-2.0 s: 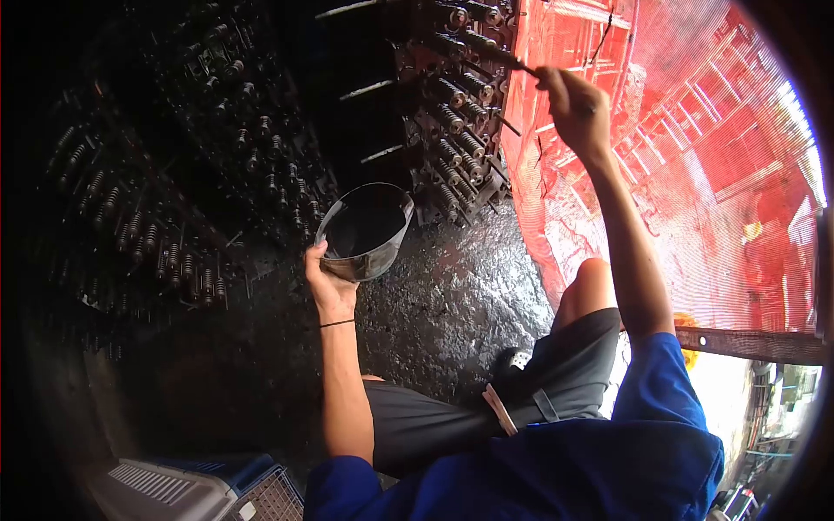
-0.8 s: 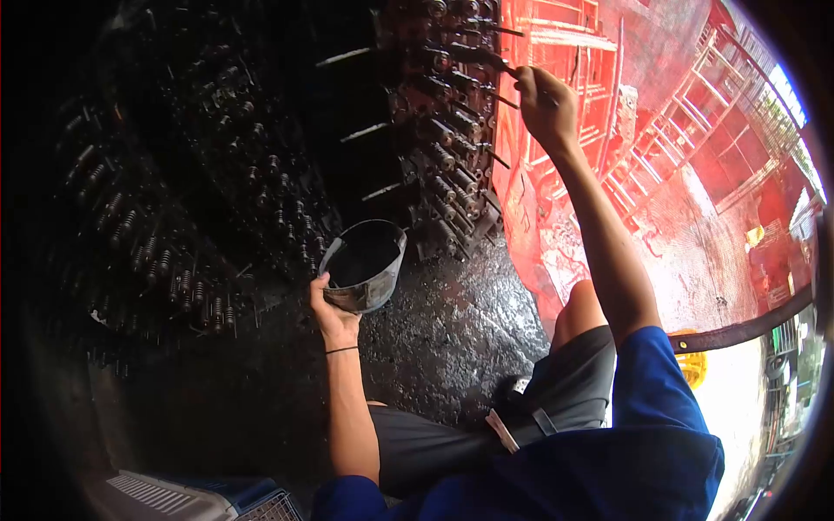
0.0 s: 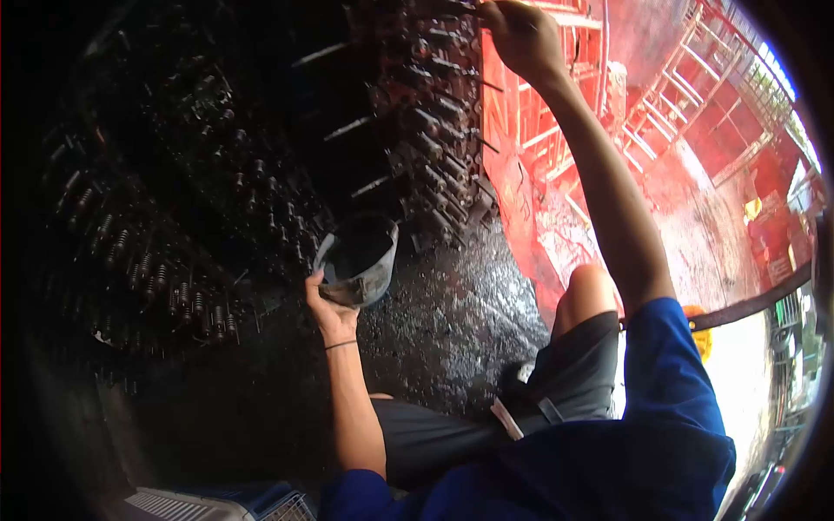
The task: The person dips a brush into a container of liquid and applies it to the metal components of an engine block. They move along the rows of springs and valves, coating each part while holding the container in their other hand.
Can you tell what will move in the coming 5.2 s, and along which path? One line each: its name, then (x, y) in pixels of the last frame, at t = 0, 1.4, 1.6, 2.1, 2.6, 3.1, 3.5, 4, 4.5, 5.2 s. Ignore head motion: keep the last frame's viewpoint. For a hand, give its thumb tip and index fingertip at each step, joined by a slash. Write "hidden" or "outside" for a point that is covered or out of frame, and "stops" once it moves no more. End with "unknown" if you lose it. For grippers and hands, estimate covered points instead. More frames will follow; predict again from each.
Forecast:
cut-off plastic container: (357, 260) (353, 260) (352, 264) (351, 264) (354, 263) (350, 263) (349, 265) (347, 265) (343, 266) (338, 269)
dark paintbrush: (472, 8) (488, 111) (485, 141) (484, 172) (444, 185) (449, 181) (443, 190) (432, 209) (441, 208) (432, 180)
left hand: (317, 267)/(330, 253) (311, 273)/(318, 259) (310, 276)/(318, 265) (307, 276)/(315, 265) (313, 274)/(321, 261) (308, 277)/(317, 264) stops
right hand: (481, 4)/(484, 13) (506, 114)/(495, 116) (498, 135)/(493, 138) (492, 169)/(487, 170) (449, 184)/(452, 184) (457, 186)/(458, 183) (449, 197)/(447, 190) (435, 221)/(438, 213) (445, 221)/(443, 208) (435, 188)/(436, 179)

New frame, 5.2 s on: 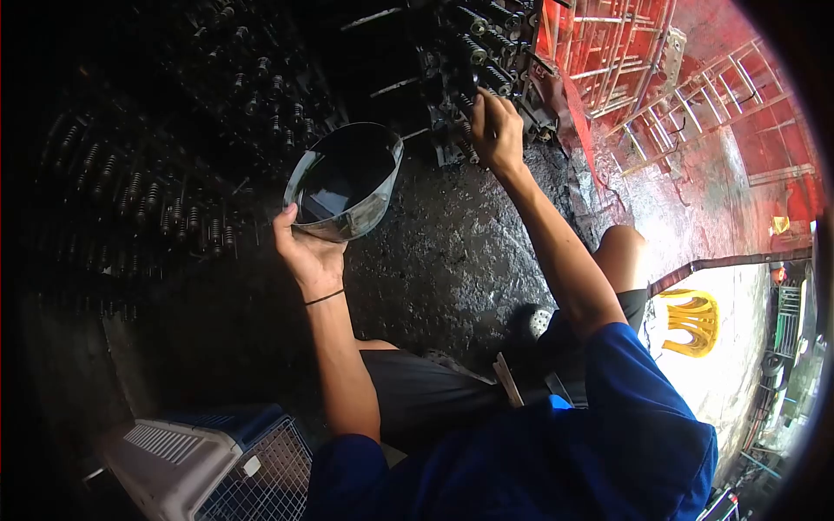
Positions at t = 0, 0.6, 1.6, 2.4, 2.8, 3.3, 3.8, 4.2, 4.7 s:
cut-off plastic container: (344, 181) (342, 184) (339, 184) (346, 181) (350, 181) (411, 169) (431, 161) (427, 169) (399, 171)
dark paintbrush: (474, 87) (483, 88) (535, 78) (538, 73) (547, 100) (445, 169) (582, 84) (533, 86) (526, 101)
left hand: (289, 201)/(307, 180) (288, 202)/(306, 182) (287, 208)/(301, 187) (291, 202)/(304, 183) (296, 199)/(312, 179) (357, 172)/(380, 153) (379, 163)/(391, 148) (369, 174)/(378, 159) (346, 178)/(358, 164)
right hand: (477, 97)/(479, 87) (489, 89)/(488, 91) (550, 78)/(540, 81) (556, 73)/(541, 74) (592, 115)/(575, 111) (443, 160)/(452, 164) (619, 90)/(598, 85) (537, 90)/(533, 90) (530, 105)/(528, 104)

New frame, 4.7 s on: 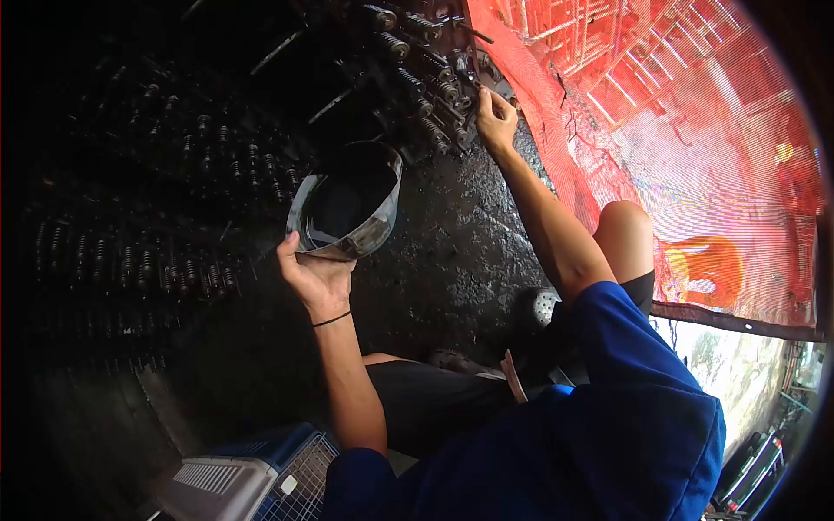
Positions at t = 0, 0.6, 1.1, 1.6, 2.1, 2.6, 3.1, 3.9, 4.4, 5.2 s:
cut-off plastic container: (347, 202) (333, 205) (329, 207) (324, 211) stops
dark paintbrush: (477, 81) (483, 83) (442, 141) (446, 134) (442, 150) (434, 159) (432, 123) (434, 127) (432, 92) (478, 120)
left hand: (291, 229)/(307, 204) (280, 235)/(298, 211) (275, 236)/(292, 212) (271, 239)/(287, 215) (273, 243)/(288, 220) (273, 242)/(289, 217) (273, 240)/(286, 216) stops
right hand: (482, 85)/(481, 84) (488, 88)/(483, 93) (447, 145)/(447, 138) (446, 134)/(448, 132) (442, 157)/(442, 153) (435, 167)/(436, 161) (434, 127)/(434, 121) (441, 129)/(441, 123) (438, 95)/(438, 88) (480, 122)/(478, 123)

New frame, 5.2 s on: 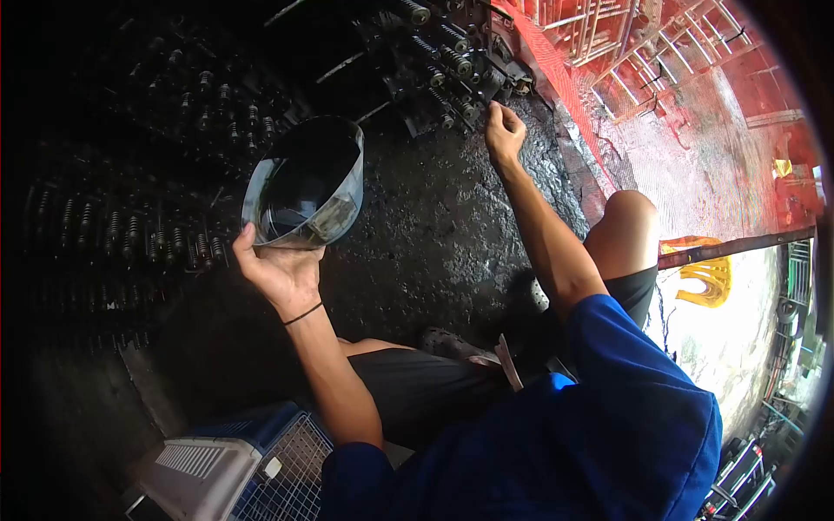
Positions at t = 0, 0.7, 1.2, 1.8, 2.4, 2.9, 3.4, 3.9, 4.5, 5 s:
cut-off plastic container: (306, 184) (315, 181) (311, 182) (314, 181) (315, 181) (316, 180) (314, 180) (305, 184) (299, 192) (291, 196)
dark paintbrush: (490, 98) (485, 115) (466, 110) (493, 63) (498, 63) (518, 42) outside outside outside outside
left hand: (246, 219)/(266, 191) (249, 217)/(272, 187) (249, 218)/(272, 187) (247, 218)/(278, 188) (249, 215)/(285, 192) (252, 216)/(281, 187) (250, 217)/(275, 188) (245, 222)/(269, 192) (241, 229)/(262, 196) (236, 234)/(256, 200)
right hand: (492, 100)/(489, 101) (489, 119)/(491, 117) (472, 111)/(473, 111) (496, 70)/(494, 69) (503, 68)/(502, 70) (524, 47)/(519, 47) outside (504, 1)/(504, 2) outside outside

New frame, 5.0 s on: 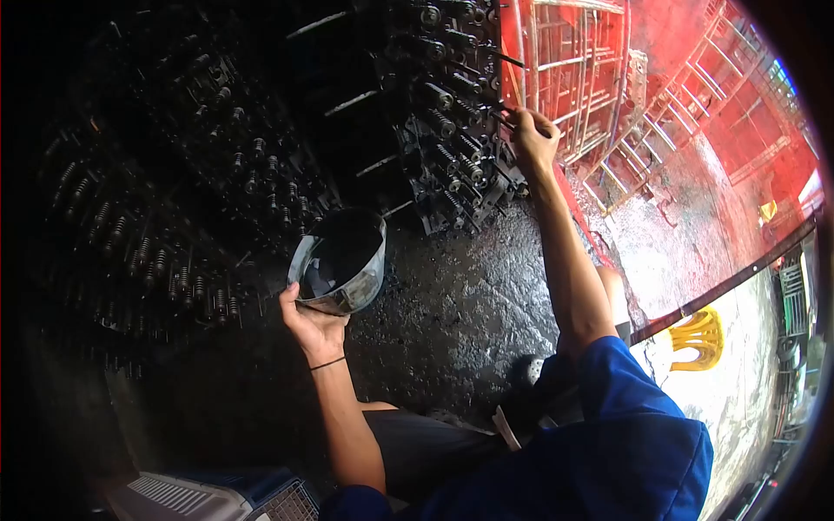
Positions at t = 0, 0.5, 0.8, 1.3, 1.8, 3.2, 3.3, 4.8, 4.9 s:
cut-off plastic container: (339, 262) (334, 266) (329, 264) (314, 262) (320, 264) (337, 252) (338, 252) hidden hidden
dark paintbrush: (506, 109) (509, 71) (505, 65) (533, 34) (493, 186) (493, 233) (494, 233) outside (558, 3)
left hand: (292, 280)/(305, 260) (289, 283)/(304, 258) (286, 282)/(300, 259) (275, 283)/(290, 260) (283, 285)/(291, 269) (298, 282)/(310, 256) (295, 281)/(306, 260) unknown
right hand: (519, 105)/(512, 108) (535, 72)/(522, 73) (523, 59)/(515, 65) (574, 41)/(559, 41) (508, 179)/(493, 181) (503, 225)/(501, 226) (502, 224)/(502, 224) outside/(544, 15) (570, 3)/(550, 10)

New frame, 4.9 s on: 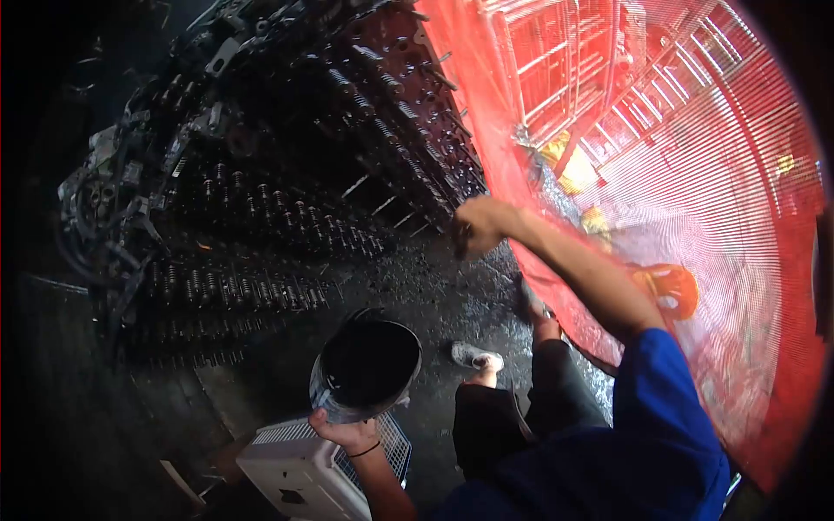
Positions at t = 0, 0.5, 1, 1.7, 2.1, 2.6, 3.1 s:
cut-off plastic container: (366, 366) (400, 313) (454, 235) (493, 220) (488, 184) (534, 117) (531, 86)
dark paintbrush: (461, 236) (576, 167) (621, 111) (523, 96) (572, 71) (570, 59) (453, 32)
left hand: (314, 404)/(325, 359) (358, 365)/(328, 344) (454, 261)/(373, 243) (442, 253)/(422, 215) (423, 202)/(431, 179) (499, 123)/(491, 121) (512, 93)/(497, 98)
right hand: (463, 243)/(459, 237) (580, 156)/(576, 162) (624, 99)/(624, 103) (519, 81)/(520, 88) (576, 51)/(576, 60) (579, 41)/(578, 49) (457, 23)/(456, 30)

